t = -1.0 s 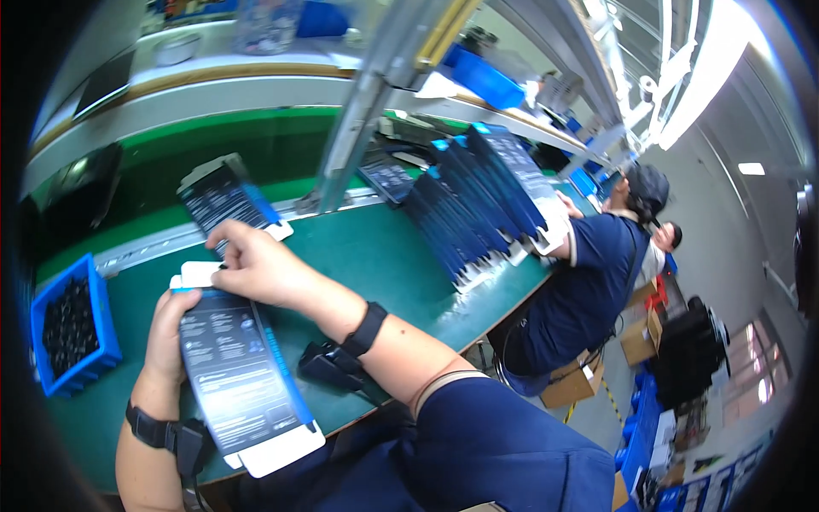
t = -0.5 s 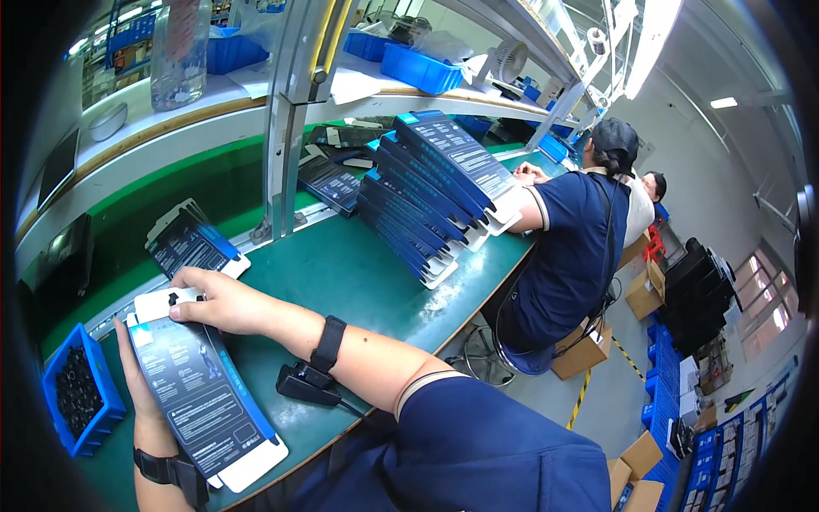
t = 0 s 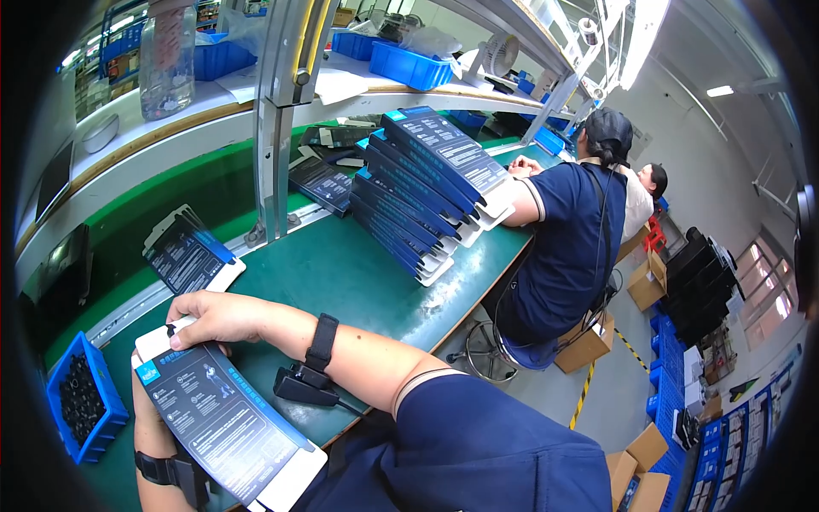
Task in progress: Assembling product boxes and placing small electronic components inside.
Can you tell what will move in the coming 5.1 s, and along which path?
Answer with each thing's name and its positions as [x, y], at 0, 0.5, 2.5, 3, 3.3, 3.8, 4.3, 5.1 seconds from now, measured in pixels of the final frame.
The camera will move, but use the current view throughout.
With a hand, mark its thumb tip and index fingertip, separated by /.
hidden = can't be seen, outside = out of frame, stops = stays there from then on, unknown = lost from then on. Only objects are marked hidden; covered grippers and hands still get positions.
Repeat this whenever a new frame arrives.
dark blue printed product box: [224, 420] [220, 411] [218, 345] [214, 361] [223, 360] [208, 381] [211, 393] [198, 316]
small black plastic clip: [170, 330] hidden [144, 314] hidden hidden hidden hidden hidden
left hand: [159, 344]/[172, 337] [158, 342]/[170, 335] [146, 305]/[144, 285] [148, 314]/[157, 310] [147, 312]/[162, 309] [150, 331]/[157, 325] [162, 332]/[162, 321] [206, 380]/[162, 311]
right hand: [176, 345]/[173, 332] [170, 332]/[175, 326] [198, 300]/[199, 300] [190, 306]/[183, 276] [191, 300]/[193, 284] [188, 308]/[187, 299] [198, 315]/[179, 294] [201, 254]/[198, 246]

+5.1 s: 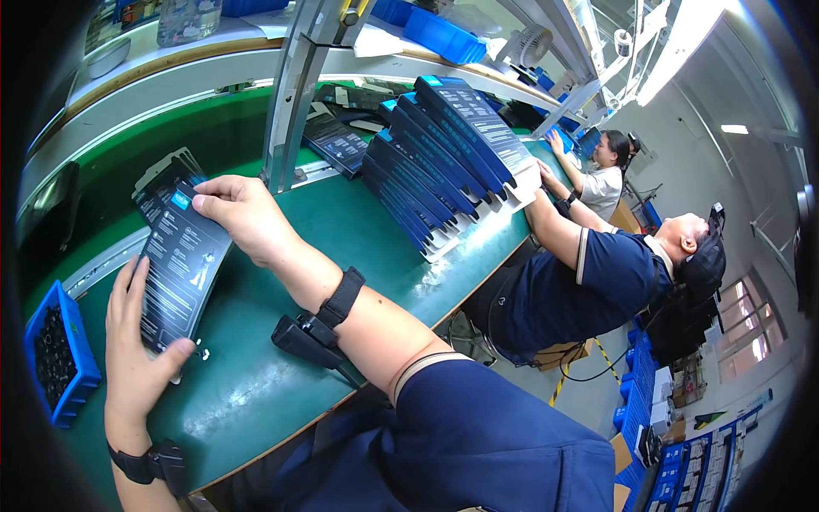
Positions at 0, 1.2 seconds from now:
dark blue printed product box: [183, 269] [154, 270]
left hand: [185, 343]/[143, 261] [158, 342]/[124, 257]
right hand: [194, 199]/[192, 190] [161, 258]/[175, 188]

